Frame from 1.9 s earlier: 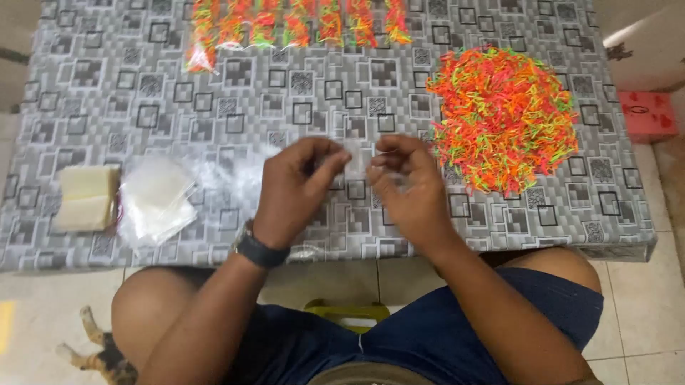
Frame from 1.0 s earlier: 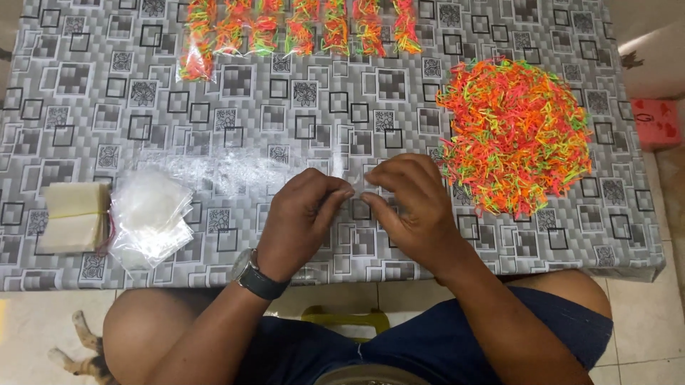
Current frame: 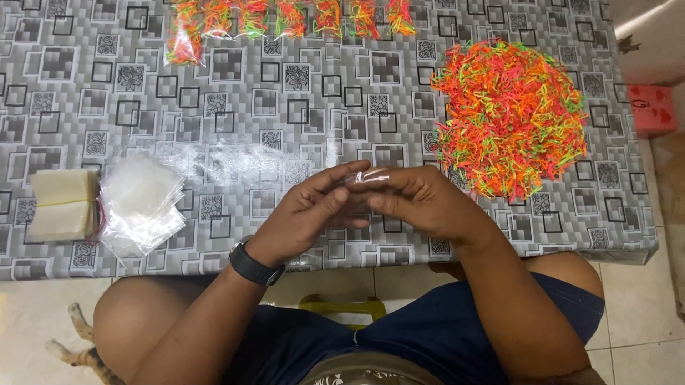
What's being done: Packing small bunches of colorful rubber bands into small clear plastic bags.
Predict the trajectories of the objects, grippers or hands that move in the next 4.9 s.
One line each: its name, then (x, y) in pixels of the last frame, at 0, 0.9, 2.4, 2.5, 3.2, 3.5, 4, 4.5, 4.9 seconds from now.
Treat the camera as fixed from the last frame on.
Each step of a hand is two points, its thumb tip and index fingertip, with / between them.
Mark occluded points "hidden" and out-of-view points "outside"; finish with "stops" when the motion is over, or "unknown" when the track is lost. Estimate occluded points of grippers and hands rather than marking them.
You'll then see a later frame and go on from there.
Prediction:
small clear plastic bag: (362, 184) (337, 174) (365, 174) (365, 175) (347, 171) (350, 173) (351, 176) (356, 177) (356, 178)
bunch of green and pink rubber bands: hidden hidden (362, 183) (361, 183) (344, 175) (347, 178) (348, 181) stops
bunch of orange rubber bands: hidden hidden hidden hidden hidden hidden hidden (492, 115) (479, 121)
left hand: (347, 189)/(368, 163) (349, 182)/(335, 143) (367, 195)/(356, 154) (367, 193)/(353, 152) (351, 185)/(334, 144) (353, 191)/(342, 149) (353, 193)/(344, 152) stops
right hand: (368, 202)/(349, 189) (446, 146)/(462, 119) (390, 152)/(383, 143) (402, 143)/(391, 132) (466, 151)/(471, 135) (498, 113)/(495, 101) (468, 122)/(473, 106) (501, 113)/(499, 97) (483, 126)/(481, 117)

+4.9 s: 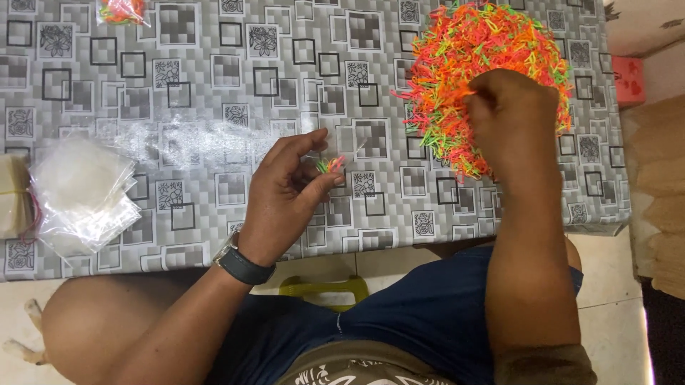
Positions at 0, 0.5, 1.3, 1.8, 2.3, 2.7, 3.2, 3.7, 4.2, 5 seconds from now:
small clear plastic bag: (336, 158) (342, 163) (357, 164) (352, 158) (339, 154) (328, 157) (336, 156) (344, 159) (349, 161) (342, 163)
bunch of green and pink rubber bands: (331, 165) (338, 169) (346, 175) (339, 172) hidden hidden hidden hidden hidden hidden
bunch of orange rubber bands: (467, 93) (424, 106) (377, 150) (356, 156) (337, 156) (327, 162) (335, 158) (344, 162) (347, 164) hidden
pinch of pink rubber bands: hidden hidden hidden hidden hidden hidden hidden (426, 100) (367, 139) (356, 131)
left hand: (337, 177)/(326, 130) (348, 184)/(332, 134) (353, 188)/(345, 144) (350, 185)/(334, 134) (342, 179)/(323, 125) (340, 174)/(330, 149) (335, 172)/(331, 160) (339, 175)/(340, 162) (339, 174)/(342, 166) (361, 195)/(333, 125)
right hand: (471, 98)/(470, 89) (431, 114)/(435, 108) (381, 154)/(376, 139) (397, 129)/(390, 120) (386, 135)/(390, 114) (409, 116)/(415, 99) (454, 101)/(450, 97) (431, 102)/(432, 97) (364, 140)/(367, 132) (357, 176)/(346, 150)

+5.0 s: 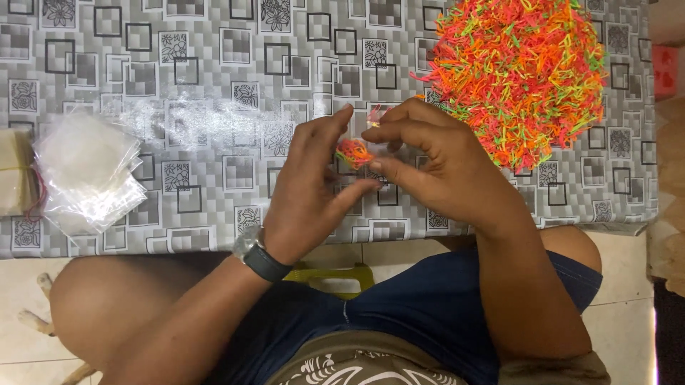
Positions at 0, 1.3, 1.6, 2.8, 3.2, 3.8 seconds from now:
small clear plastic bag: (359, 150) (308, 117) (315, 123) (326, 135) (332, 141) (346, 150)
bunch of orange and yellow rubber bands: hidden hidden hidden (516, 87) (528, 80) (390, 124)
left hand: (376, 185)/(350, 109) (323, 137)/(295, 81) (330, 145)/(309, 91) (340, 154)/(321, 101) (346, 162)/(331, 106) (358, 169)/(343, 113)
right hand: (374, 164)/(363, 137) (478, 152)/(516, 98) (535, 91)/(536, 71) (513, 98)/(517, 83) (529, 82)/(532, 75) (386, 130)/(387, 124)

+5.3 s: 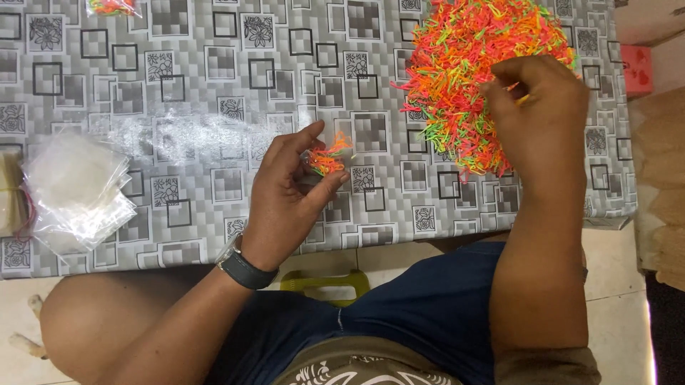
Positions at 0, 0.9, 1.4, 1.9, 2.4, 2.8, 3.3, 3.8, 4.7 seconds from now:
bunch of green rubber bands: hidden (481, 102) (483, 94) (363, 143) (355, 154) (347, 163) hidden hidden hidden
right hand: (487, 85)/(492, 75) (482, 123)/(488, 110) (489, 94)/(492, 86) (370, 138)/(363, 126) (369, 145)/(370, 136) (354, 149)/(359, 143) (446, 107)/(456, 98) (478, 93)/(470, 81) (426, 103)/(437, 91)

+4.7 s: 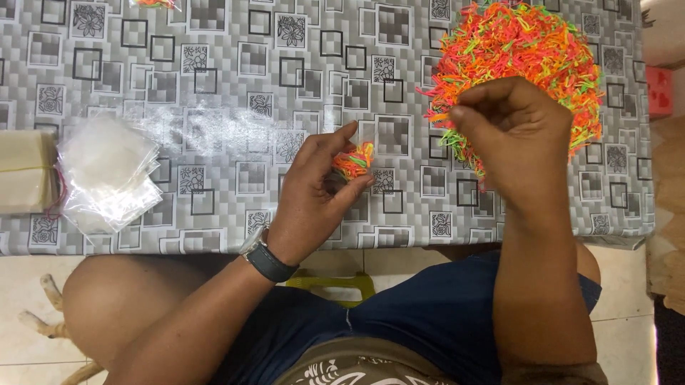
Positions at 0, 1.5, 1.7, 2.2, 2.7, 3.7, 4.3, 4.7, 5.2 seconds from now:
small clear plastic bag: (355, 159) (370, 161) (365, 163) (363, 161) (361, 164) (368, 170) stops
bunch of green and yellow rubber bands: (451, 115) (379, 140) (369, 139) (363, 143) (361, 144) (370, 156) (367, 161) (367, 159) (368, 154)
left hand: (368, 178)/(352, 124) (368, 176)/(363, 150) (362, 171)/(360, 151) (359, 169)/(358, 144) (359, 170)/(357, 151) (367, 181)/(367, 162) (367, 180)/(369, 162) stops
right hand: (453, 110)/(465, 99) (389, 150)/(387, 109) (399, 137)/(398, 99) (413, 134)/(411, 108) (370, 170)/(372, 154) (382, 166)/(381, 144) (385, 170)/(384, 153) (380, 169)/(388, 159) (379, 171)/(371, 153)

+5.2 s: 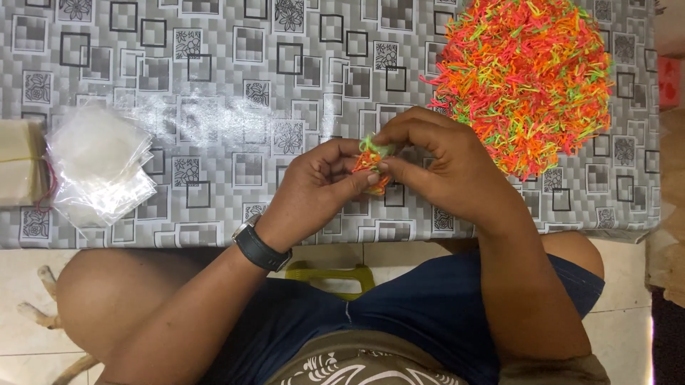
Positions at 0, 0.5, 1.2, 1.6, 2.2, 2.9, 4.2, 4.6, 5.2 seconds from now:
small clear plastic bag: (371, 166) (368, 160) (228, 15) outside outside stops
small clear plastic bag: hidden hidden hidden hidden hidden hidden (78, 122) (266, 147) (353, 154)
left hand: (374, 178)/(376, 155) (368, 168)/(369, 151) (231, 16)/outside outside (253, 43)/(231, 12) (145, 133)/(117, 99) (41, 133)/(46, 129) (260, 105)/(259, 106) (356, 155)/(343, 121)
right hand: (383, 164)/(375, 144) (396, 143)/(398, 108) (360, 137)/(370, 143) (362, 137)/(372, 144) (362, 136)/(371, 143) (505, 84)/(501, 73) (455, 117)/(465, 84) (442, 119)/(449, 104) (372, 152)/(372, 160)

